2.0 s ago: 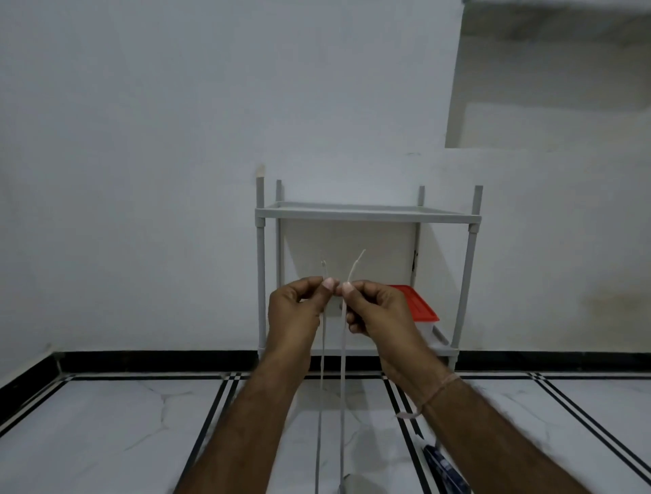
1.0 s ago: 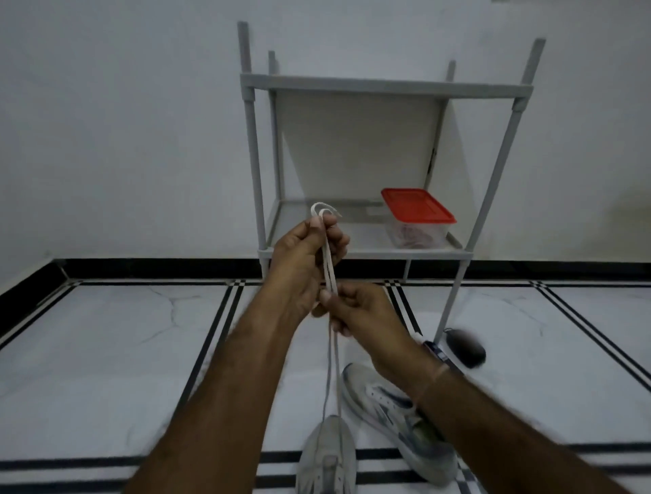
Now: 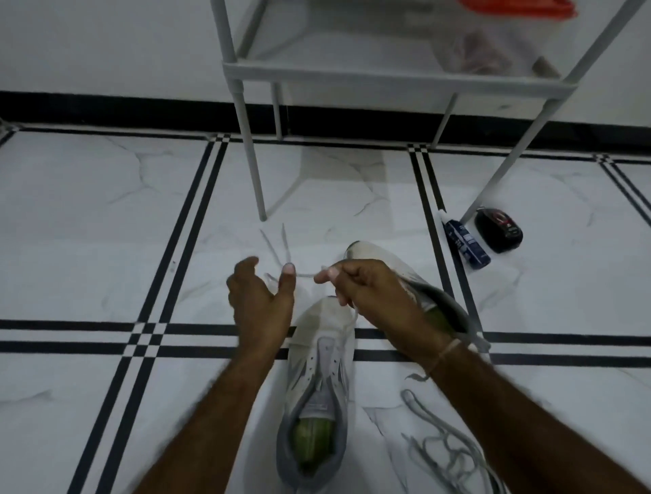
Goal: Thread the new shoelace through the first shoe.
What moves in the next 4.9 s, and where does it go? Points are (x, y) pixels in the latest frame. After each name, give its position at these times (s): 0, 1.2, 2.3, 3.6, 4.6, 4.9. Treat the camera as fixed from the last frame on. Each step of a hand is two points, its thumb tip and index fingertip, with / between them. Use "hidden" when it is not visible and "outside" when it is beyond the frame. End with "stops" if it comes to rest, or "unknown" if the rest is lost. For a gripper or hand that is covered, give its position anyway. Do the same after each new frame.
white shoelace: (305, 276) (326, 304) (317, 349) (311, 354) (301, 360) (257, 349)
white sneaker with green insole: (318, 392) (318, 392) (316, 408) stops
left hand: (288, 263)/(262, 253) (321, 296)/(319, 307) (318, 366)/(306, 355) (289, 353)/(295, 362) (292, 366)/(287, 371) (228, 319)/(228, 335)
right hand: (331, 266)/(318, 278) (335, 300)/(333, 305) (326, 351)/(327, 350) (310, 375)/(334, 343) (326, 366)/(337, 371) (328, 364)/(338, 372)

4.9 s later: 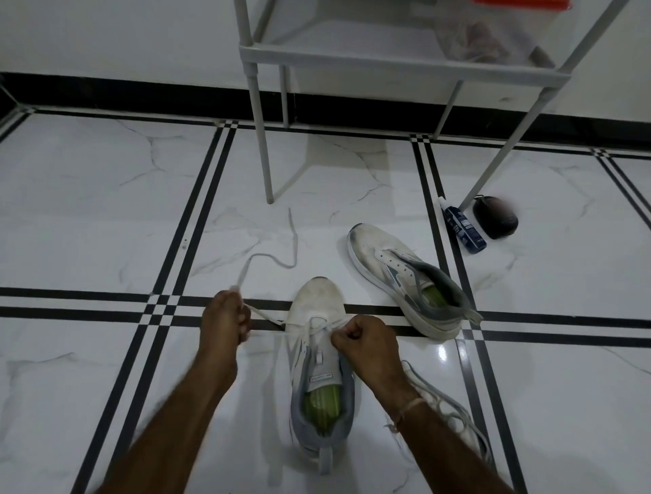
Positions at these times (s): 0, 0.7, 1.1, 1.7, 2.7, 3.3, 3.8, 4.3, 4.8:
white shoelace: (267, 316) (287, 332) (287, 332) (295, 329) (311, 286) (295, 283) (290, 297) (312, 309) (320, 318)
left hand: (241, 288)/(241, 302) (277, 317)/(273, 332) (273, 331)/(282, 344) (276, 340)/(279, 341) (309, 285)/(312, 287) (270, 271)/(274, 295) (275, 288)/(270, 310) (305, 302)/(302, 314) (323, 313)/(326, 316)
right hand: (332, 334)/(341, 341) (331, 335)/(339, 334) (334, 333)/(337, 330) (334, 333)/(330, 323) (317, 282)/(310, 291) (361, 275)/(351, 276) (351, 292)/(346, 292) (334, 304)/(329, 306) (334, 313)/(332, 314)

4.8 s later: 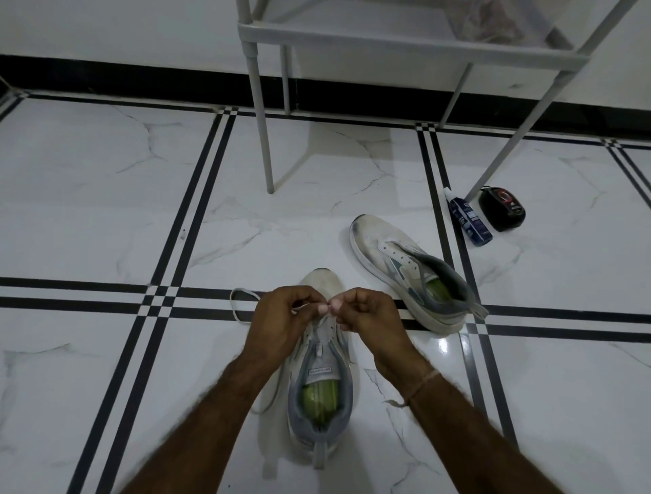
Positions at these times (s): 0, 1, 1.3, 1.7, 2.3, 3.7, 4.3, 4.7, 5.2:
white shoelace: (321, 311) (314, 322) (314, 323) (320, 326) (331, 322) (311, 319) (309, 318) (312, 320) (315, 314)
left hand: (325, 306)/(328, 309) (326, 325)/(324, 325) (325, 325)/(320, 326) (331, 328)/(326, 329) (327, 328)/(319, 327) (298, 333)/(290, 334) (289, 328)/(289, 334) (280, 324)/(281, 335) (290, 326)/(286, 330)
right hand: (336, 306)/(334, 307) (339, 333)/(335, 325) (339, 334)/(334, 325) (339, 330)/(332, 326) (402, 259)/(400, 267) (340, 315)/(339, 329) (326, 316)/(328, 323) (349, 309)/(340, 320) (368, 286)/(359, 275)

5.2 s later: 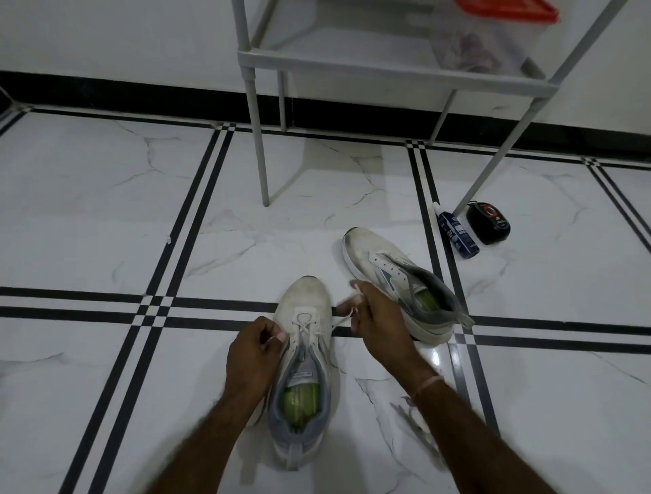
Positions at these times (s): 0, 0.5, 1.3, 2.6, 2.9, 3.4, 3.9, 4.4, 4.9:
white shoelace: (307, 324) (302, 330) (303, 328) (283, 336) (295, 325) (292, 324) (286, 326) (296, 324) (294, 328)
white sneaker with green insole: (302, 369) (299, 368) (308, 365) (310, 361) stops
left hand: (283, 335)/(279, 339) (287, 345)/(284, 334) (293, 336)/(297, 334) (258, 303)/(263, 312) (291, 326)/(285, 342) (262, 311)/(271, 321) (263, 326)/(276, 331) (286, 332)/(294, 335) (288, 306)/(286, 318)
right hand: (359, 297)/(350, 286) (314, 332)/(310, 330) (306, 338)/(305, 331) (329, 342)/(339, 350) (328, 340)/(338, 348) (330, 340)/(343, 347) (330, 338)/(344, 346) (328, 337)/(342, 347) (321, 344)/(338, 351)

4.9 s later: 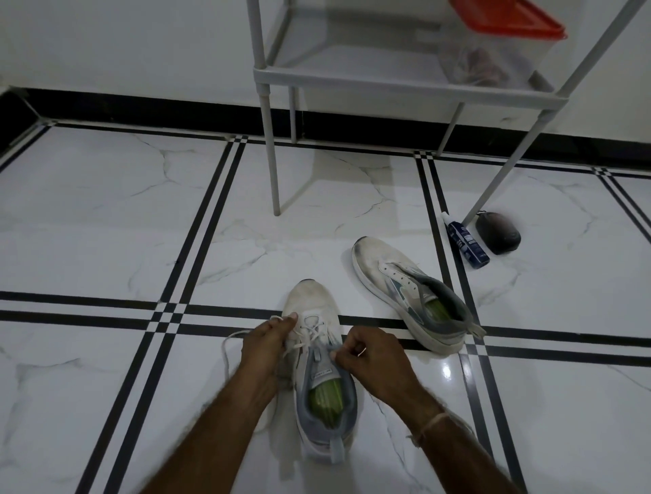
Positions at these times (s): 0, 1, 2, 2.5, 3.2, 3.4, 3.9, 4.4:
white shoelace: (305, 336) (303, 288) (306, 322) (310, 332) (316, 339) (317, 340) (326, 344) (331, 343)
left hand: (300, 314)/(297, 327) (278, 279)/(280, 299) (300, 306)/(296, 309) (304, 324)/(303, 329) (316, 344)/(315, 345) (316, 345)/(315, 346) (324, 348)/(318, 352) (322, 355)/(318, 354)
right hand: (332, 353)/(349, 360) (357, 283)/(350, 296) (338, 317)/(333, 317) (310, 356)/(321, 337) (335, 343)/(327, 340) (334, 344)/(328, 341) (330, 342)/(324, 346) (390, 293)/(392, 299)

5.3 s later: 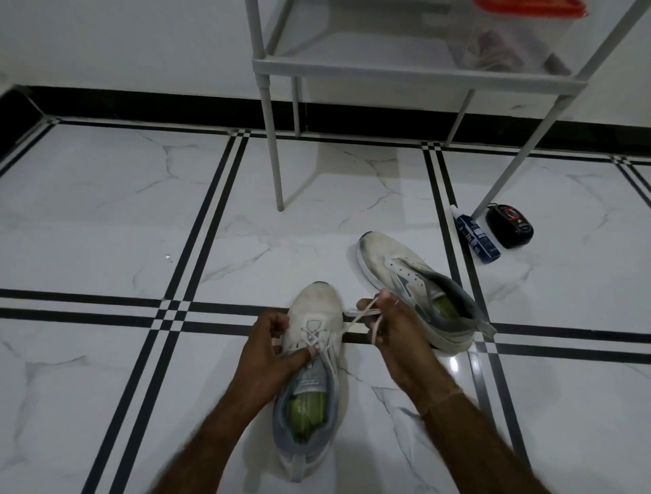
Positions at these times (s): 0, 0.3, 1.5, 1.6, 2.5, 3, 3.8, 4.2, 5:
white shoelace: (336, 334) (315, 342) (320, 336) (323, 335) (319, 346) (315, 348) (313, 350) (317, 338) (294, 347)
white sneaker with green insole: (309, 377) (310, 378) (319, 374) (319, 373) (323, 371) (322, 373) (321, 373) (322, 372) (326, 368)
left hand: (315, 353)/(292, 326) (300, 351)/(294, 352) (291, 328)/(295, 346) (293, 329)/(297, 345) (301, 349)/(305, 343) (304, 346)/(307, 342) (307, 347)/(310, 343) (306, 349)/(310, 347) (270, 314)/(275, 320)
right hand: (377, 292)/(370, 305) (323, 349)/(334, 348) (370, 311)/(374, 291) (373, 303)/(363, 298) (323, 349)/(324, 350) (318, 347)/(322, 345) (313, 349)/(320, 351) (319, 352)/(319, 350) (325, 352)/(342, 357)

